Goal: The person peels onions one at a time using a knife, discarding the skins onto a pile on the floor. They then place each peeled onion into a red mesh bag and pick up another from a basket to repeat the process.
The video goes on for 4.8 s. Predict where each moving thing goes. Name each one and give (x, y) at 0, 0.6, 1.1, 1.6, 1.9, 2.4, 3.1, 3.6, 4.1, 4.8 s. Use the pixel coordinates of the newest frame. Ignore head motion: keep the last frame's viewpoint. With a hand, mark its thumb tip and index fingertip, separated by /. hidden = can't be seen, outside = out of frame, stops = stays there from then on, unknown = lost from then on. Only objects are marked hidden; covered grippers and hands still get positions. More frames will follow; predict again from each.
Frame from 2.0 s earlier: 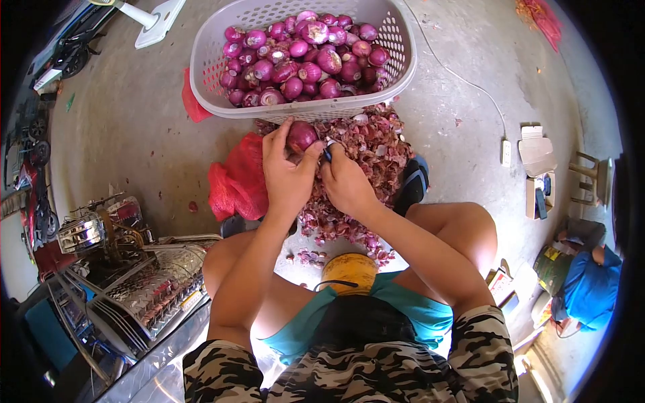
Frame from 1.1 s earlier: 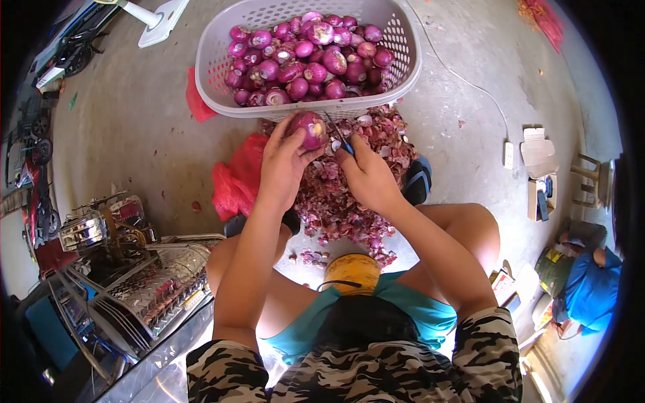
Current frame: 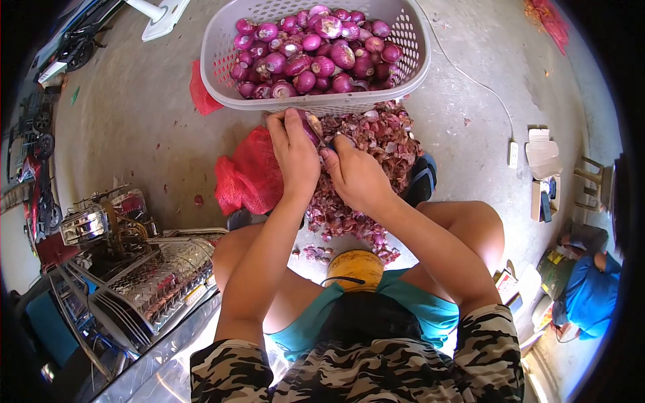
glossy purple onion: (309, 128) (303, 136) (302, 138) (317, 150) (313, 136) (320, 127) (326, 120) (331, 114) (330, 118) (323, 120)
blue-handled knife: (326, 143) (321, 145) (326, 146) (337, 146) (355, 135) (354, 114) (359, 113) (367, 108) (365, 107) (356, 102)
left hand: (286, 113)/(294, 118) (279, 122)/(294, 126) (280, 123)/(294, 126) (301, 127)/(318, 142) (299, 114)/(313, 122) (337, 133)/(317, 105) (335, 134)/(324, 108) (329, 129)/(319, 111) (309, 118)/(309, 102) (301, 115)/(307, 97)
right hand: (326, 152)/(338, 152) (321, 158)/(336, 153) (324, 157)/(340, 152) (335, 157)/(350, 148) (346, 144)/(365, 135) (342, 123)/(341, 116) (342, 121)/(342, 108) (345, 115)/(344, 106) (349, 108)/(342, 109) (353, 108)/(342, 104)

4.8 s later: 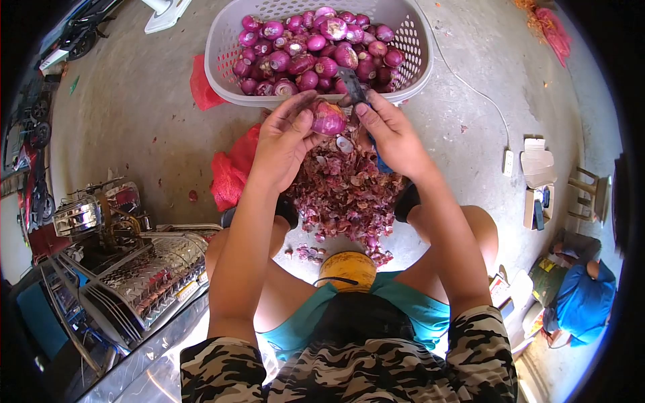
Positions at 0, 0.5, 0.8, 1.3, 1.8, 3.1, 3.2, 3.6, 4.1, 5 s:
glossy purple onion: (328, 119) (335, 138) (335, 140) (334, 142) (330, 132) (309, 116) (311, 115) (302, 108) (316, 115) (319, 119)
blue-handled knife: (361, 103) (367, 121) (365, 122) (362, 128) (358, 145) (355, 119) (352, 120) (329, 140) (354, 122) (357, 124)
left hand: (306, 112)/(312, 95) (316, 123)/(332, 110) (317, 123)/(333, 110) (312, 122)/(333, 115) (309, 113)/(327, 109) (296, 107)/(302, 95) (298, 106)/(302, 97) (282, 98)/(296, 88) (295, 103)/(305, 90) (306, 111)/(313, 93)
right hand: (358, 108)/(347, 104) (349, 133)/(361, 121) (348, 134)/(364, 127) (346, 138)/(366, 138) (345, 154)/(366, 150) (350, 133)/(361, 126) (347, 133)/(359, 126) (327, 151)/(338, 143) (333, 134)/(349, 100) (337, 143)/(343, 118)

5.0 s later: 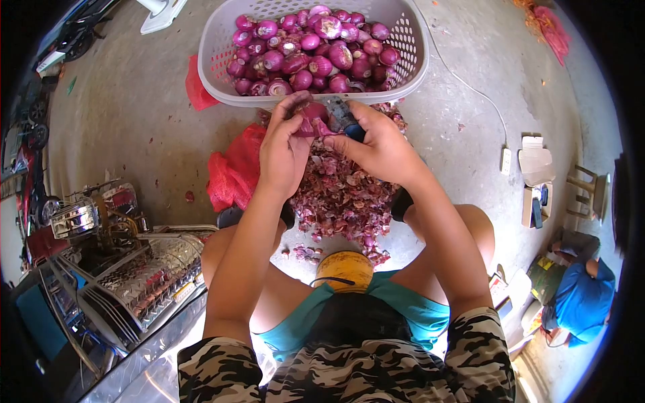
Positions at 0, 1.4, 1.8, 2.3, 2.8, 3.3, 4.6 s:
glossy purple onion: (311, 119) (316, 111) (318, 116) (313, 113) (321, 111) (309, 110) (307, 102)
blue-handled knife: (350, 124) (361, 112) (364, 111) (361, 114) (369, 111) (361, 124) (349, 141)
left hand: (297, 111)/(305, 92) (325, 119)/(306, 91) (332, 126)/(311, 97) (324, 118)/(304, 95) (329, 124)/(310, 88) (325, 124)/(298, 89) (304, 108)/(295, 84)
right hand: (329, 143)/(335, 118) (339, 125)/(342, 98) (343, 121)/(347, 109) (336, 124)/(340, 98) (343, 119)/(340, 100) (337, 139)/(330, 115) (333, 158)/(338, 138)

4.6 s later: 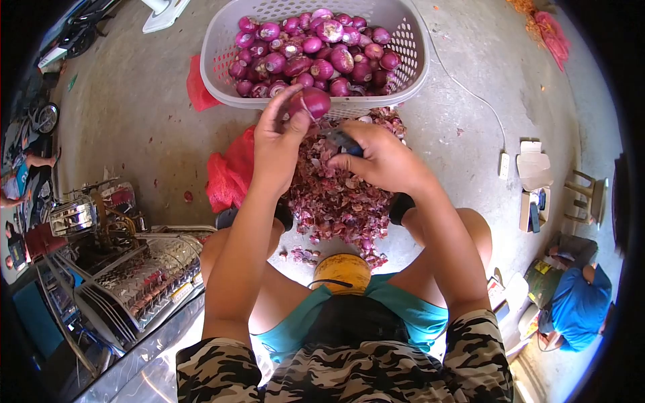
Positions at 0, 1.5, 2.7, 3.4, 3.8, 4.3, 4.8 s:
glossy purple onion: (309, 105) (325, 121) (328, 137) (321, 135) (331, 144) (322, 133) (320, 128)
blue-handled knife: (350, 145) (354, 123) (347, 107) (338, 117) (349, 105) (357, 112) (344, 119)
left hand: (306, 112)/(298, 87) (312, 117)/(322, 105) (328, 124)/(333, 124) (305, 112)/(324, 122) (331, 137)/(332, 127) (321, 137)/(318, 114) (332, 137)/(317, 116)
right hand: (334, 162)/(339, 141) (335, 143)/(352, 104) (351, 122)/(357, 103) (340, 132)/(351, 112) (348, 120)/(359, 103) (364, 122)/(374, 113) (349, 131)/(358, 115)

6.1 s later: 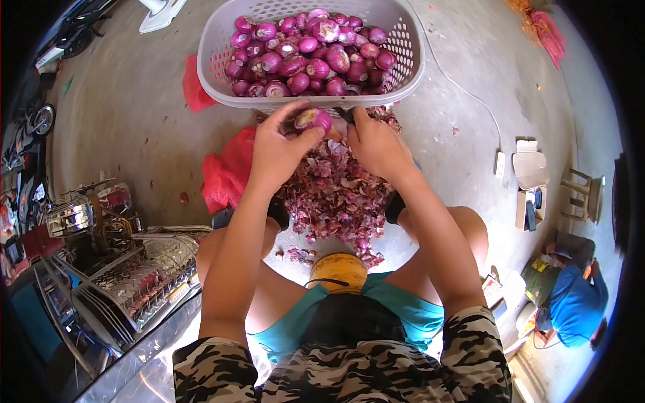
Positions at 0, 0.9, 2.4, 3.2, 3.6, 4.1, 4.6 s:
glossy purple onion: (313, 122) (316, 10) stops
blue-handled knife: (346, 115) (350, 129) (319, 150) (283, 194) (280, 194) (279, 185) (286, 167)
red mesh bag: (227, 171) (227, 171) (278, 161) (270, 162) (266, 161) (272, 157) (221, 156)
left hand: (321, 129)/(310, 105) (244, 150)/(242, 122) (285, 202)/(309, 177) (274, 203)/(269, 198) (270, 200)/(266, 197) (277, 194)/(273, 190) (233, 178)/(233, 173)
right hand: (352, 128)/(358, 116) (357, 142)/(358, 133) (308, 162)/(326, 151) (286, 217)/(291, 213) (284, 217)/(290, 213) (284, 201)/(284, 197) (284, 181)/(288, 169)

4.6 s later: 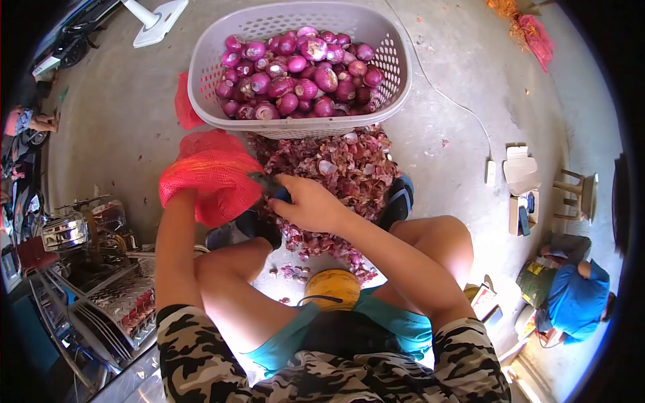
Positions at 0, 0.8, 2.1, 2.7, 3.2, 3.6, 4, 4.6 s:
blue-handled knife: (276, 190) (326, 146) (321, 142) (340, 132) (335, 128) (328, 128) (314, 134) (329, 123)
red mesh bag: (213, 177) (212, 193) stops
onion with pale papery skin: hidden (286, 150) (300, 132) (292, 123) (309, 133) (305, 130) (303, 122) (289, 115)
left hand: (225, 199)/(225, 193) (273, 119)/(285, 122) (278, 115)/(300, 115) (275, 111)/(285, 108) (291, 114)/(302, 131) (289, 117)/(304, 124) (284, 121)/(301, 111) (277, 114)/(284, 93)
right hand: (274, 204)/(278, 192) (302, 167)/(314, 152) (313, 153)/(332, 155) (335, 143)/(351, 138) (320, 141)/(348, 136) (317, 140)/(338, 141) (311, 146)/(331, 144) (334, 140)/(337, 131)

